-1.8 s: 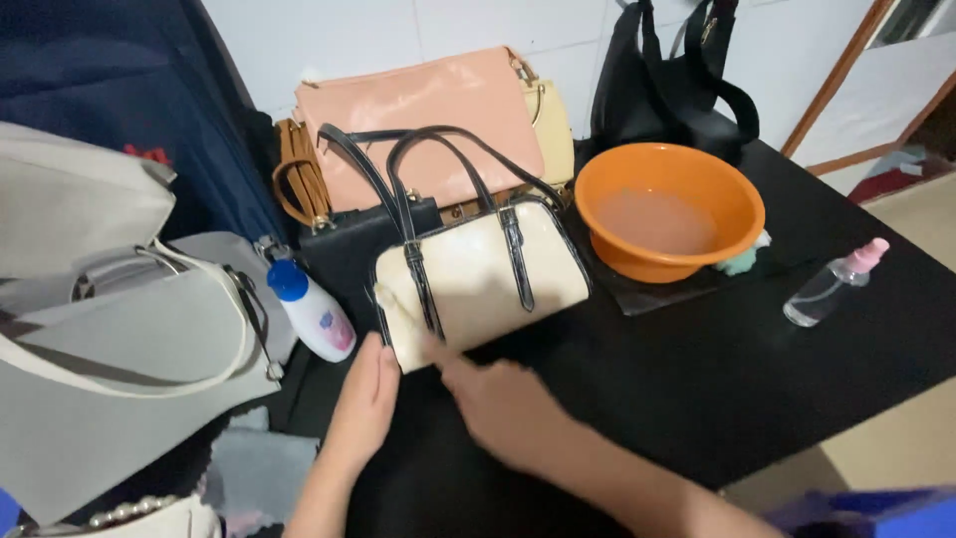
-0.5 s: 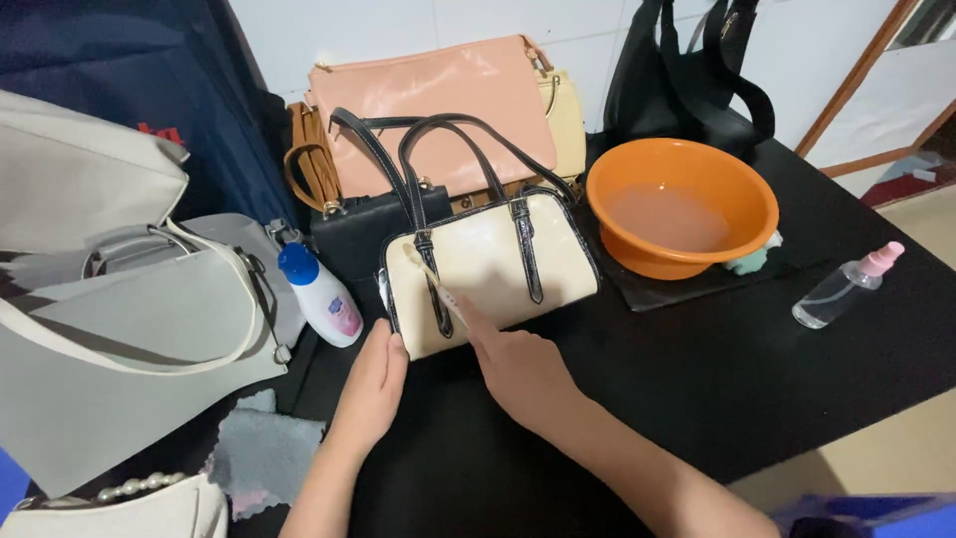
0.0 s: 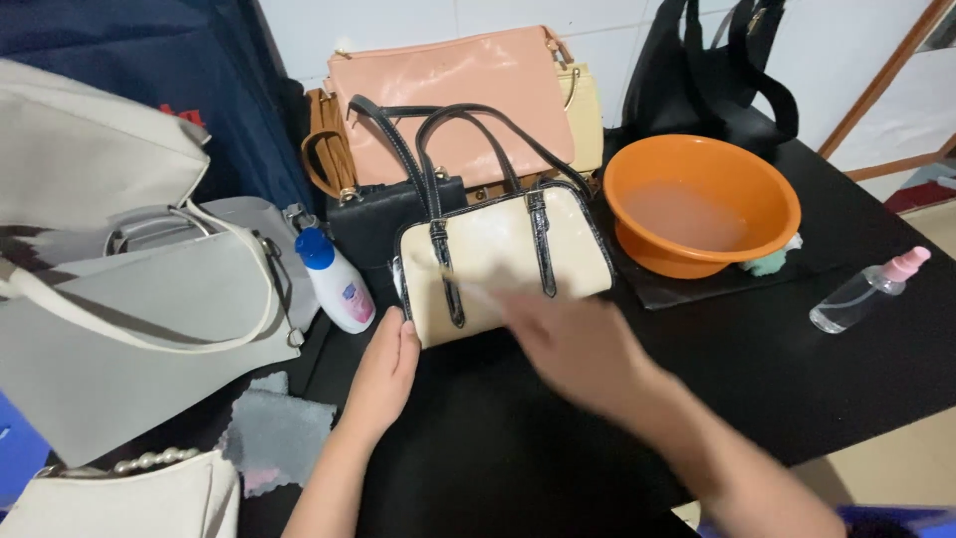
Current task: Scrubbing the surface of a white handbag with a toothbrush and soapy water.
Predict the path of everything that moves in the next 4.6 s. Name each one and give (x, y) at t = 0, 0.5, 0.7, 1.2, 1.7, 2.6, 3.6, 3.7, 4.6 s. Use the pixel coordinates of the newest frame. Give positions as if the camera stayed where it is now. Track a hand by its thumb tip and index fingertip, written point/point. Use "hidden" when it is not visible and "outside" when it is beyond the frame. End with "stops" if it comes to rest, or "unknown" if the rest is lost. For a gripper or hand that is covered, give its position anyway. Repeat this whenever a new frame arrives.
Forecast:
toothbrush: (487, 294) (445, 282) (438, 226) (450, 311) (446, 314) (487, 340) (502, 315) (494, 292) (503, 270)
left hand: (404, 322)/(417, 345) (410, 319)/(414, 350) (435, 338)/(413, 361) (436, 349)/(410, 359) (437, 348)/(416, 359) (434, 351)/(429, 357) (446, 354)/(416, 366) (444, 352)/(416, 364) (435, 354)/(409, 363)
right hand: (515, 308)/(504, 299) (468, 261)/(496, 289) (491, 208)/(468, 222) (480, 352)/(449, 305) (487, 381)/(453, 314) (516, 390)/(503, 344) (527, 316)/(503, 311) (526, 301)/(499, 290) (533, 271)/(512, 275)

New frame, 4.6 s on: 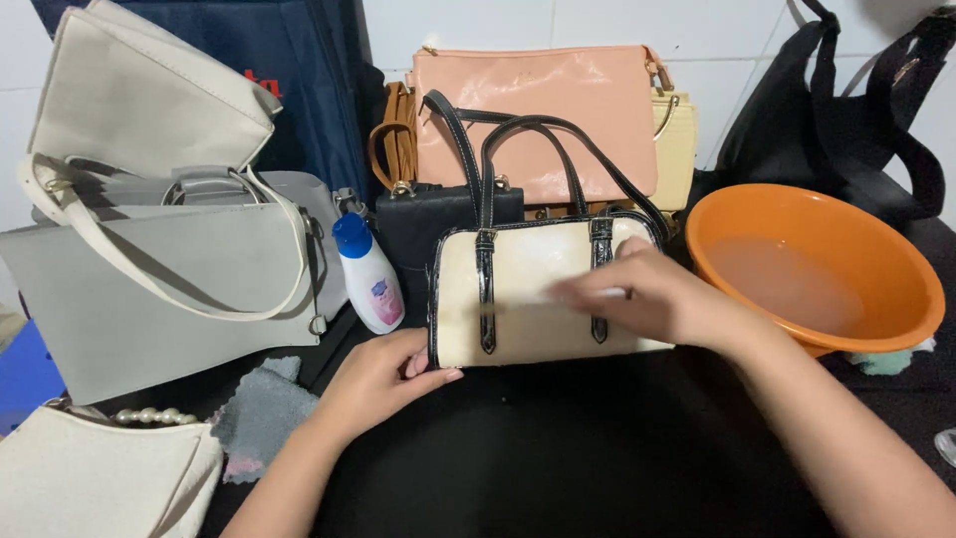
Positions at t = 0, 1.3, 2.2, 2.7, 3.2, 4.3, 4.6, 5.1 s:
toothbrush: (544, 297) (563, 303) (545, 271) (540, 276) (608, 298) (637, 305) (658, 324) (637, 217)
left hand: (449, 376)/(418, 378) (438, 374)/(412, 376) (443, 376)/(415, 371) (439, 376)/(411, 370) (446, 375)/(403, 374) stops
right hand: (579, 306)/(554, 305) (593, 311)/(569, 307) (574, 281)/(544, 266) (589, 290)/(561, 276) (651, 304)/(607, 300) (680, 313)/(632, 311) (698, 325)/(655, 321) (673, 226)/(659, 204)

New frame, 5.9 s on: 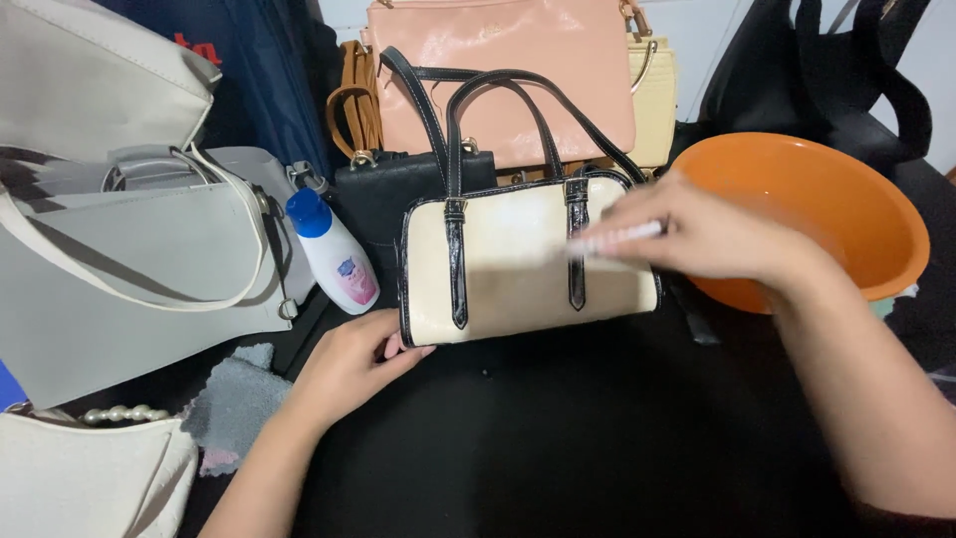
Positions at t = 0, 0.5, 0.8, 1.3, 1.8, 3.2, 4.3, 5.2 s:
toothbrush: (586, 245) (586, 243) (587, 199) (624, 246) (652, 251) (610, 275) (612, 257) (667, 258)
right hand: (598, 259)/(562, 247) (599, 257)/(561, 246) (618, 211)/(594, 194) (642, 252)/(603, 244) (677, 258)/(636, 253) (644, 274)/(588, 279) (651, 257)/(591, 255) (699, 262)/(637, 263)

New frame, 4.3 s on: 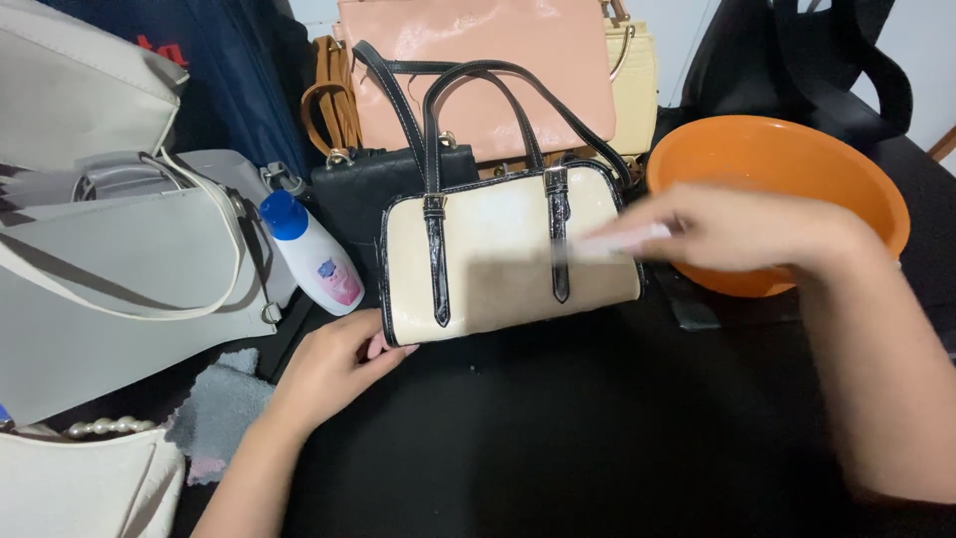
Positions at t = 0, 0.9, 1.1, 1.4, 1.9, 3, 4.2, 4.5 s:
white handbag with black trim: (509, 254) (508, 253) (509, 254) (509, 255) (507, 255) (509, 256) (505, 293) (502, 285)
toothbrush: (592, 247) (646, 246) (627, 195) (628, 195) (686, 221) (680, 228) (572, 343) (558, 345)
left hand: (408, 350)/(361, 358) (407, 351)/(361, 360) (408, 351)/(363, 361) (409, 352)/(363, 363) (407, 352)/(362, 362) (376, 271)/(400, 259) (383, 314)/(457, 327) (368, 303)/(449, 318)
right hand: (631, 246)/(571, 246) (677, 249)/(617, 252) (689, 197)/(639, 194) (703, 191)/(648, 192) (768, 225)/(691, 216) (758, 224)/(712, 226) (615, 430)/(599, 356) (609, 426)/(589, 363)

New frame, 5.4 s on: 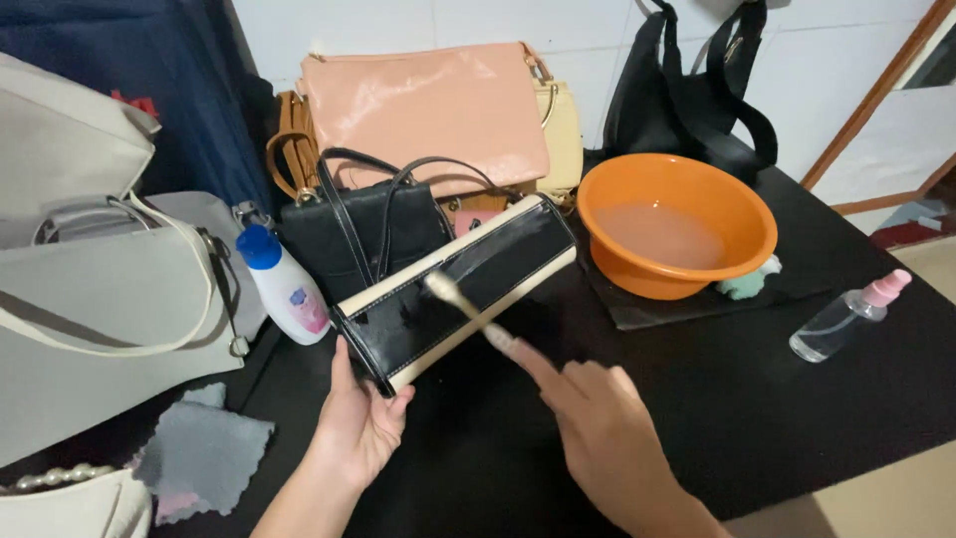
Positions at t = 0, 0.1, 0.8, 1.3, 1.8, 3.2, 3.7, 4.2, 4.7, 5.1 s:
toothbrush: (497, 335) (545, 295) (580, 295) (571, 314) (527, 368) (594, 265) (594, 278) (559, 294) (396, 392) (452, 370)
left hand: (344, 339)/(403, 345) (346, 336)/(402, 342) (344, 338)/(397, 344) (343, 340)/(391, 341) (340, 340)/(390, 344) (342, 337)/(391, 344) (343, 341)/(390, 348) (341, 341)/(395, 347) (344, 343)/(384, 350) (348, 342)/(395, 351)
right hand: (551, 395)/(520, 341) (594, 351)/(567, 322) (612, 359)/(594, 309) (618, 374)/(592, 368) (572, 427)/(548, 374) (627, 320)/(610, 268) (619, 333)/(610, 283) (601, 357)/(570, 298) (442, 450)/(417, 401) (509, 440)/(479, 392)

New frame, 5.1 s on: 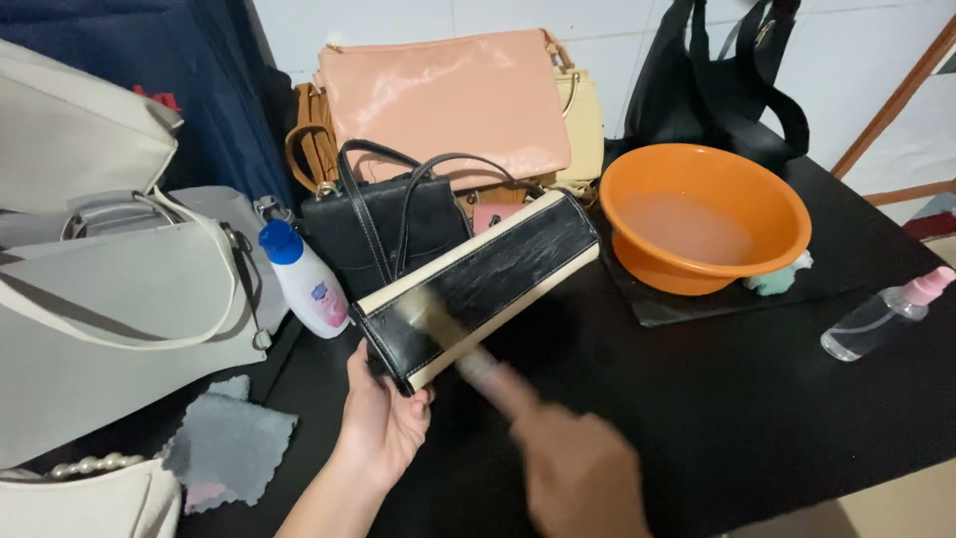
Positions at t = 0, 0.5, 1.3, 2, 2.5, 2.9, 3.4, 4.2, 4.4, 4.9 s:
toothbrush: (476, 365) (455, 387) (444, 404) (517, 355) (491, 399) (533, 366) (507, 404) (546, 338) (549, 322) (461, 414)
left hand: (371, 336)/(417, 344) (369, 334)/(419, 339) (371, 334)/(412, 344) (376, 335)/(408, 351) (374, 336)/(407, 351) (376, 337)/(419, 350) (371, 337)/(414, 358) (374, 334)/(418, 356) (375, 334)/(416, 358) (370, 333)/(401, 356)
right hand: (535, 435)/(503, 387) (500, 435)/(471, 379) (476, 470)/(462, 411) (547, 423)/(545, 362) (524, 479)/(511, 418) (558, 433)/(557, 375) (546, 470)/(538, 413) (572, 416)/(570, 350) (584, 399)/(580, 336) (505, 491)/(483, 424)

